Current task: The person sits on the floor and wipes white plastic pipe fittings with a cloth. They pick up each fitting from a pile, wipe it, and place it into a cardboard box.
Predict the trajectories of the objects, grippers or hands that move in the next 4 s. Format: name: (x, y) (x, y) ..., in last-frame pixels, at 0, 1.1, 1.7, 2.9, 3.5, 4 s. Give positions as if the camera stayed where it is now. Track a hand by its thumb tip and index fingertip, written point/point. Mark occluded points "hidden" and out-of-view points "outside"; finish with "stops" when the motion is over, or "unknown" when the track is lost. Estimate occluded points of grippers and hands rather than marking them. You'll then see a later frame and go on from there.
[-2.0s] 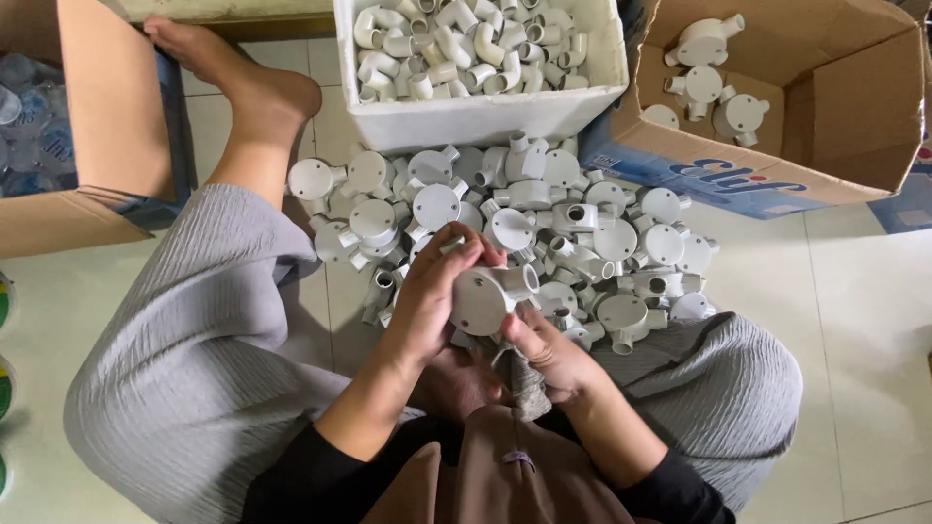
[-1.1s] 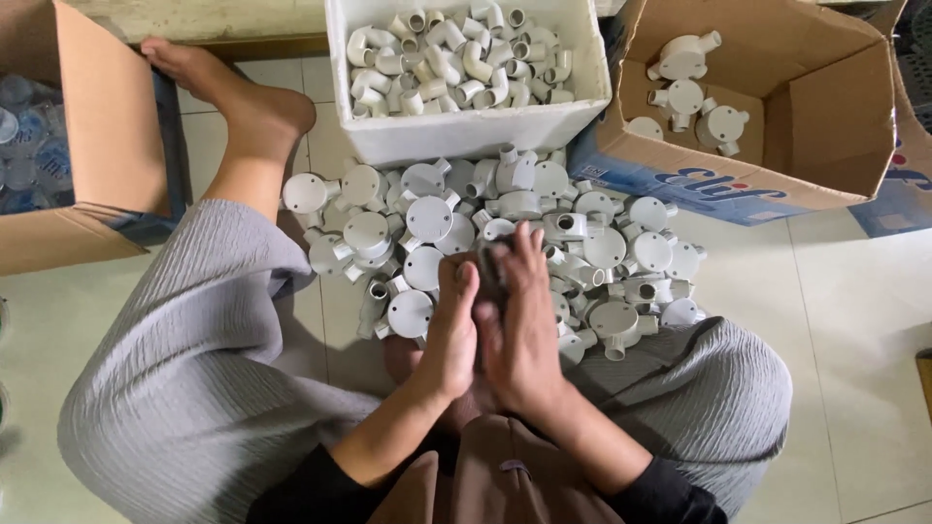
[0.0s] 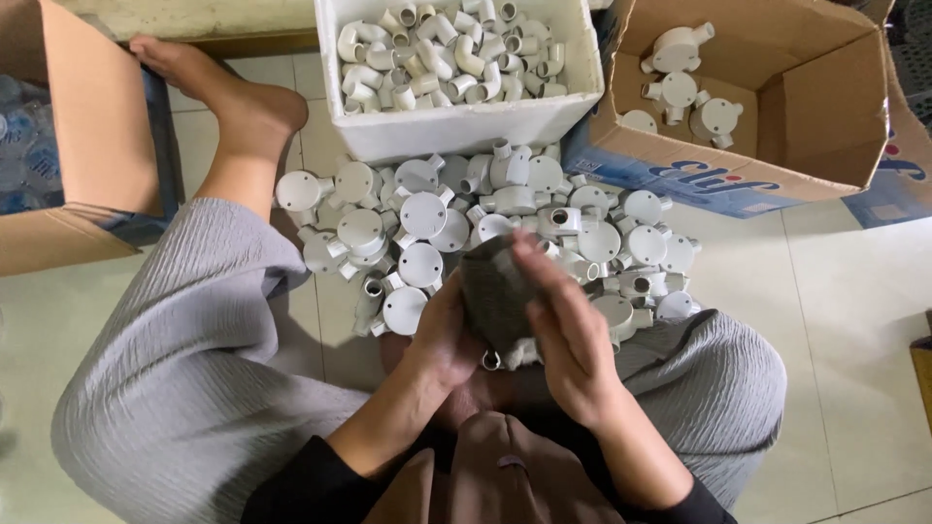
white round pipe junction box: (485, 295) (480, 270) (473, 299) (471, 271) (473, 264) (487, 264)
gray wiping cloth: (498, 288) (477, 270) (517, 355) (480, 256) (503, 277) (501, 285)
left hand: (486, 273)/(489, 268) (441, 243)/(461, 255) (428, 243)/(463, 255) (451, 250)/(474, 242) (421, 223)/(450, 224) (498, 301)/(481, 269)
right hand: (536, 302)/(518, 248) (469, 322)/(464, 277) (492, 274)/(498, 295) (472, 288)/(478, 231) (494, 315)/(475, 281) (521, 293)/(485, 246)

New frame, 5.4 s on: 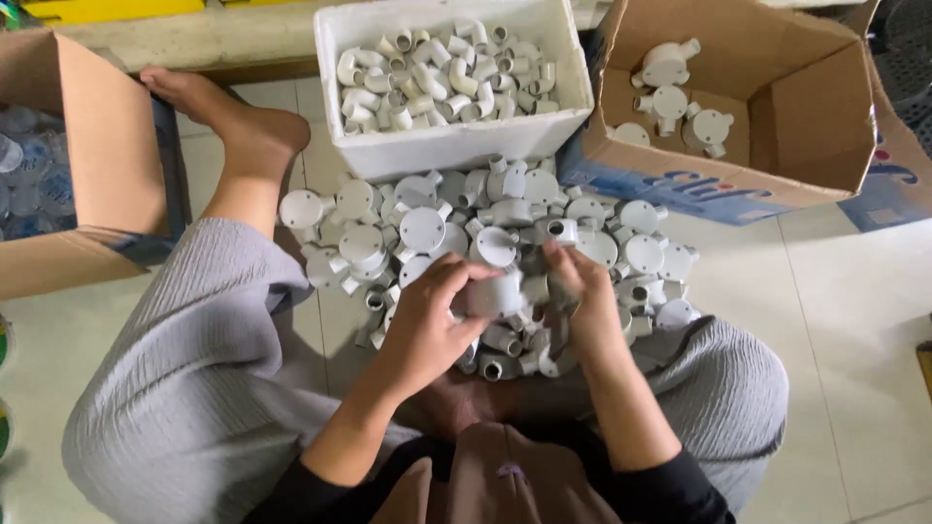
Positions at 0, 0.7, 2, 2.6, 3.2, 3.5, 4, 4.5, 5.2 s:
white round pipe junction box: (492, 295) (486, 275) (473, 283) (461, 258) (470, 274) (454, 260) (487, 290) (479, 292) (462, 267)
gray wiping cloth: (558, 298) (507, 323) (493, 338) (549, 344) (504, 288) (539, 304) (541, 304) (522, 304) (491, 265)
left hand: (491, 318)/(493, 275) (491, 302)/(471, 266) (483, 306)/(473, 261) (445, 274)/(437, 233) (448, 266)/(474, 264) (425, 243)/(449, 235) (469, 274)/(482, 265) (458, 280)/(468, 271) (464, 265)/(464, 268)
right hand: (545, 242)/(530, 263) (509, 311)/(524, 277) (506, 315)/(518, 328) (553, 351)/(533, 355) (497, 309)/(486, 271) (582, 278)/(534, 263) (553, 268)/(537, 272) (541, 296)/(528, 270) (506, 316)/(481, 287)

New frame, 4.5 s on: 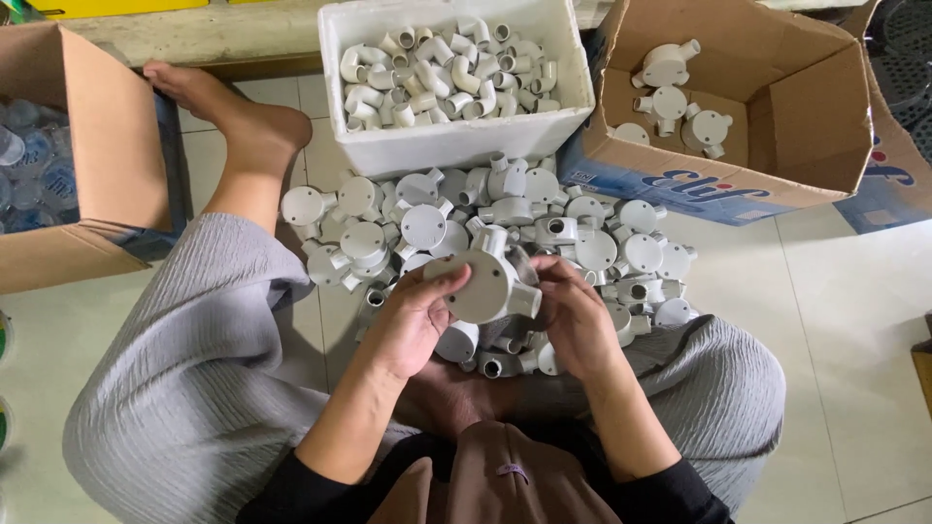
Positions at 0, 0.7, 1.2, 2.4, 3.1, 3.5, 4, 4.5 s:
white round pipe junction box: (479, 287) (462, 262) (487, 267) (480, 261) (490, 269) (482, 271) (510, 306) (481, 261)
gray wiping cloth: (521, 298) (491, 260) (529, 276) (561, 267) (529, 302) (571, 260) (526, 267) (545, 301)
left hand: (458, 275)/(469, 266) (465, 259)/(464, 263) (499, 285)/(470, 251) (485, 280)/(462, 247) (485, 285)/(490, 245) (489, 282)/(468, 248) (508, 320)/(525, 287) (488, 281)/(462, 250)
right hand: (541, 290)/(527, 265) (505, 311)/(481, 281) (520, 272)/(515, 273) (598, 274)/(582, 251) (524, 274)/(520, 273) (596, 258)/(576, 234) (532, 254)/(523, 259) (557, 257)/(523, 288)

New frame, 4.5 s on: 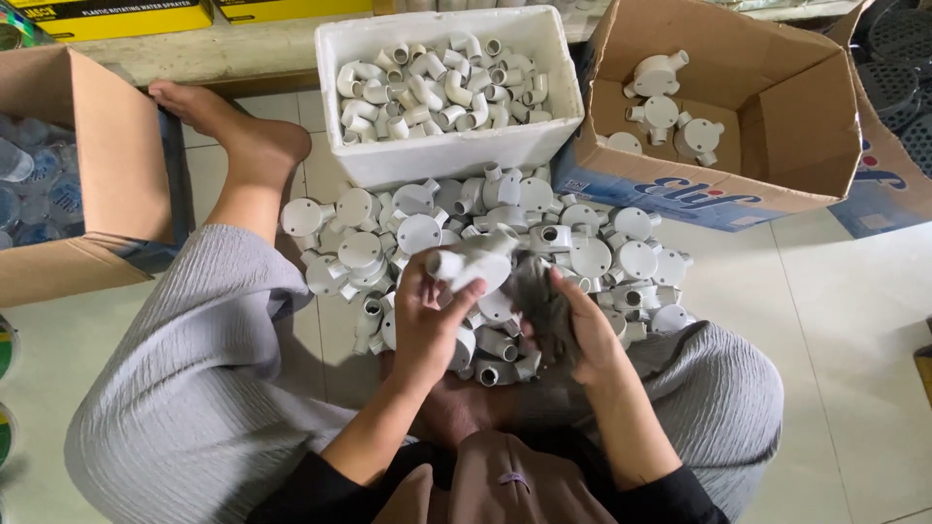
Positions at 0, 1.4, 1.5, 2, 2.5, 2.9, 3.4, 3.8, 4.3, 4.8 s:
white round pipe junction box: (476, 268) (483, 263) (482, 275) (489, 288) (499, 272) (491, 284) (474, 270) (458, 267) (475, 281) (481, 315)
gray wiping cloth: (540, 307) (481, 267) (456, 294) (521, 285) (518, 315) (526, 306) (557, 284) (495, 311) (463, 285) (538, 290)
left hand: (482, 287)/(457, 258) (447, 259)/(481, 251) (436, 259)/(474, 257) (481, 271)/(485, 261) (495, 273)/(482, 247) (495, 278)/(494, 269) (470, 267)/(467, 235) (455, 255)/(453, 249) (435, 247)/(473, 267) (473, 258)/(506, 291)
right hand: (552, 263)/(519, 294) (461, 330)/(458, 292) (463, 345)/(452, 316) (540, 290)/(530, 251) (483, 309)/(486, 321) (491, 316)/(515, 310) (563, 271)/(555, 284) (492, 324)/(488, 300) (467, 342)/(458, 313) (564, 299)/(549, 266)

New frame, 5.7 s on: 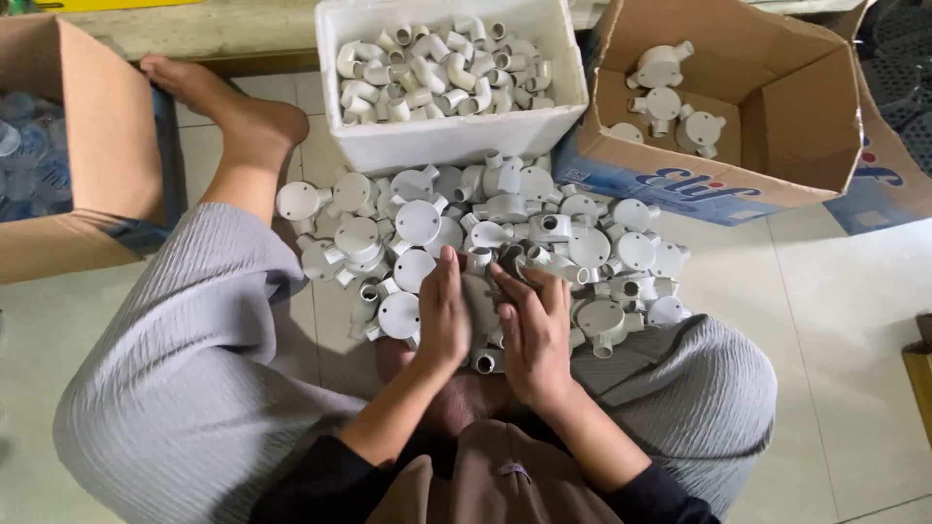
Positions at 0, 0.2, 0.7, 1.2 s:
white round pipe junction box: (482, 303) (493, 306) (493, 314) (526, 282)
gray wiping cloth: (513, 269) (521, 273) (519, 274) (584, 279)
left hand: (447, 257)/(482, 285) (466, 238)/(499, 275) (472, 238)/(515, 269) (467, 239)/(506, 276)
right hand: (507, 302)/(498, 268) (545, 286)/(521, 294) (505, 270)/(511, 269) (570, 245)/(560, 255)

